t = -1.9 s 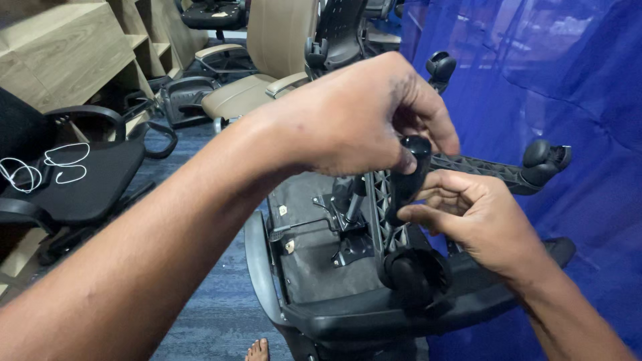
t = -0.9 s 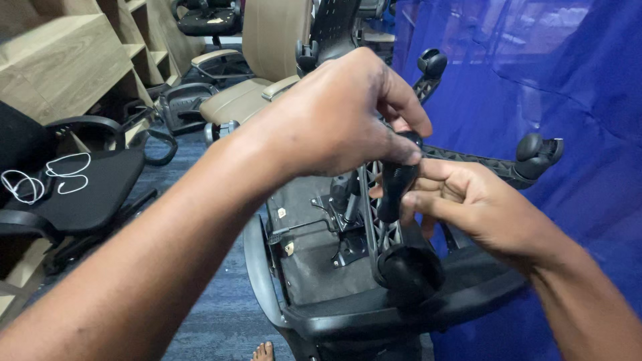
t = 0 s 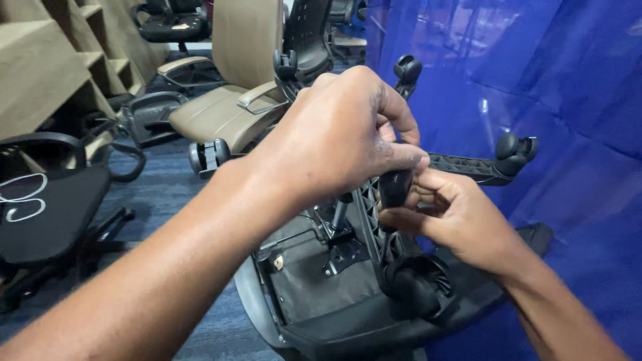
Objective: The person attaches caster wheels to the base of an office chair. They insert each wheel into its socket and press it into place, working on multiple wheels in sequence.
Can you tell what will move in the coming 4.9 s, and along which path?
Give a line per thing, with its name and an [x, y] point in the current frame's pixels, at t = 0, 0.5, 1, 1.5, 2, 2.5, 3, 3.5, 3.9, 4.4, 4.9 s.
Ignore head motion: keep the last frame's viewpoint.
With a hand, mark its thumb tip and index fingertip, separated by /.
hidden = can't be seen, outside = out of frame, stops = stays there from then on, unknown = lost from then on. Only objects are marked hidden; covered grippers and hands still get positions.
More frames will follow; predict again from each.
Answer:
black-handled screwdriver: [395, 185] [410, 184] [411, 186] [409, 178] [410, 183] [428, 189] [426, 196] [417, 191] [419, 181] [410, 182] [407, 177]
left hand: [415, 163]/[403, 144] [415, 163]/[410, 141] [420, 177]/[427, 152] [395, 169]/[422, 158] [401, 173]/[433, 171] [422, 177]/[441, 175] [437, 182]/[454, 192] [417, 173]/[436, 179] [406, 166]/[433, 163] [410, 163]/[440, 158] [417, 162]/[438, 156]
right hand: [392, 221]/[386, 199] [403, 220]/[403, 206] [405, 221]/[395, 203] [394, 220]/[394, 205] [387, 210]/[398, 199] [395, 210]/[408, 212] [391, 216]/[401, 226] [388, 207]/[405, 214] [391, 199]/[414, 205] [388, 196]/[411, 191] [387, 193]/[399, 189]

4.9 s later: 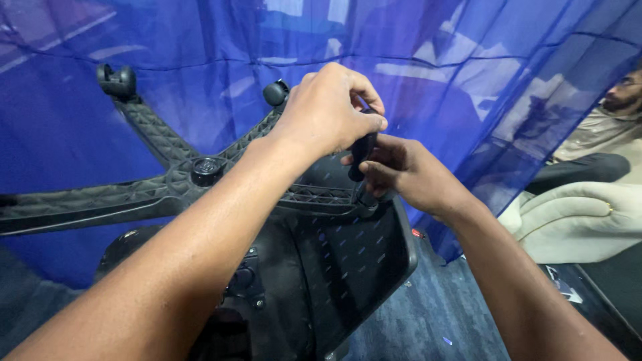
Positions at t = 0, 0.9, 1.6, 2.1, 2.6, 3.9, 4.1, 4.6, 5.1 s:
left hand: [378, 124]/[374, 112] [384, 130]/[385, 115] [378, 124]/[358, 111] [383, 132]/[374, 110] [388, 137]/[382, 120] [385, 140]/[406, 114] [372, 133]/[366, 117] [374, 125]/[367, 116] [374, 132]/[370, 114]
right hand: [360, 166]/[347, 160] [367, 170]/[354, 167] [351, 168]/[353, 163] [350, 173]/[358, 168] [350, 177]/[354, 169] [356, 184]/[344, 175] [351, 179]/[347, 175] [358, 174]/[353, 158] [352, 168]/[349, 158]

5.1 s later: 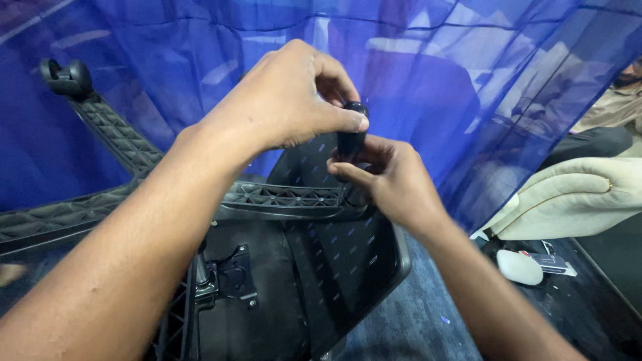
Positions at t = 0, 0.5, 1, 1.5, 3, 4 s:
left hand: [352, 122]/[347, 101] [352, 118]/[344, 104] [370, 124]/[365, 109] [364, 122]/[343, 110] [360, 120]/[335, 108] [373, 113]/[363, 96]
right hand: [331, 164]/[329, 151] [336, 166]/[342, 156] [336, 168]/[334, 165] [339, 173]/[344, 160] [345, 168]/[354, 163] [343, 166]/[343, 159]

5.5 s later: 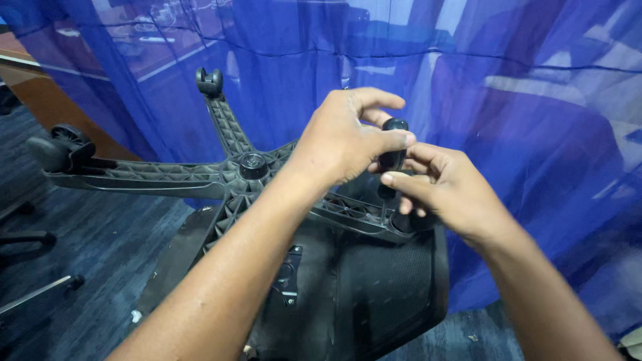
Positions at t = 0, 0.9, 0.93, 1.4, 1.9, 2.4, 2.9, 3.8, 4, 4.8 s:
black-handled screwdriver: [392, 154] [398, 156] [399, 157] [398, 158] [396, 161] [394, 159] [397, 161] [400, 155] [408, 161] [405, 153]
left hand: [407, 138]/[402, 108] [410, 134]/[420, 113] [408, 135]/[417, 114] [405, 132]/[408, 122] [414, 137]/[410, 124] [406, 139]/[423, 124] [406, 139]/[414, 113] [416, 146]/[405, 123] [424, 147]/[425, 112] [418, 144]/[420, 117]
right hand: [392, 178]/[384, 167] [392, 186]/[380, 176] [393, 187]/[381, 177] [393, 185]/[381, 173] [390, 187]/[381, 175] [397, 186]/[383, 177] [386, 190]/[382, 179] [386, 184]/[393, 179] [395, 188]/[385, 181] [388, 181]/[393, 173]

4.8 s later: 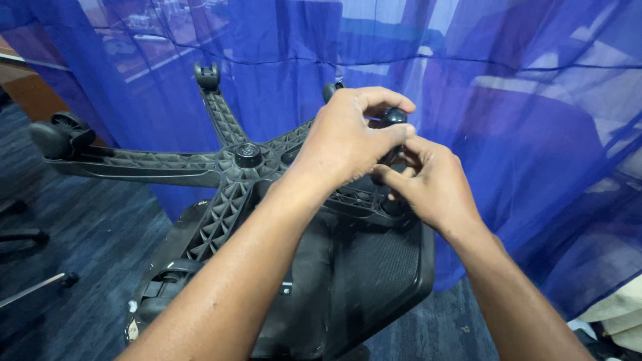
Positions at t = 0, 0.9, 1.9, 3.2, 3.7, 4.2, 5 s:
black-handled screwdriver: [390, 142] [316, 129] [209, 128] [169, 115] [176, 122] [167, 121] [184, 123]
black five-star chair base with casters: [247, 161] [245, 164] [232, 169] [243, 167] stops
left hand: [402, 133]/[404, 108] [237, 192]/[234, 175] [209, 161]/[209, 149] [189, 143]/[190, 127] [192, 148]/[191, 132] [189, 147]/[194, 126] [207, 154]/[209, 141]
right hand: [375, 170]/[380, 162] [301, 145]/[302, 131] [177, 136]/[186, 113] [137, 110]/[137, 95] [146, 118]/[157, 95] [124, 122]/[130, 103] [143, 124]/[143, 86]

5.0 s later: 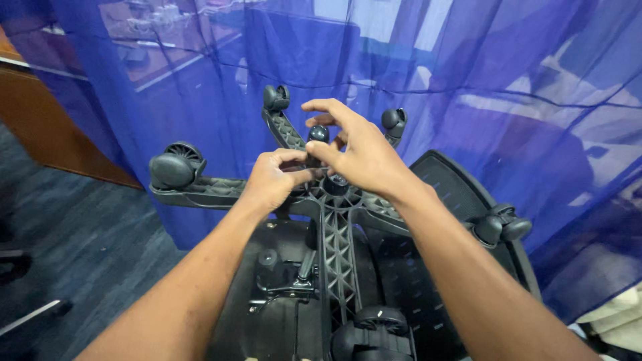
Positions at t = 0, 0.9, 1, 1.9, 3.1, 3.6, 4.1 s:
black-handled screwdriver: [317, 145] [317, 143] [321, 139] [310, 141] [329, 143] [339, 149] [345, 147]
left hand: [318, 175]/[315, 162] [317, 174]/[312, 157] [314, 171]/[314, 159] [313, 169]/[314, 156] [325, 170]/[325, 154] [335, 174]/[338, 155] [340, 169]/[340, 153]
right hand: [310, 149]/[305, 111] [300, 137]/[318, 127] [304, 140]/[306, 124] [303, 143]/[319, 128] [337, 136]/[326, 131] [345, 143]/[333, 133] [350, 147]/[342, 129]

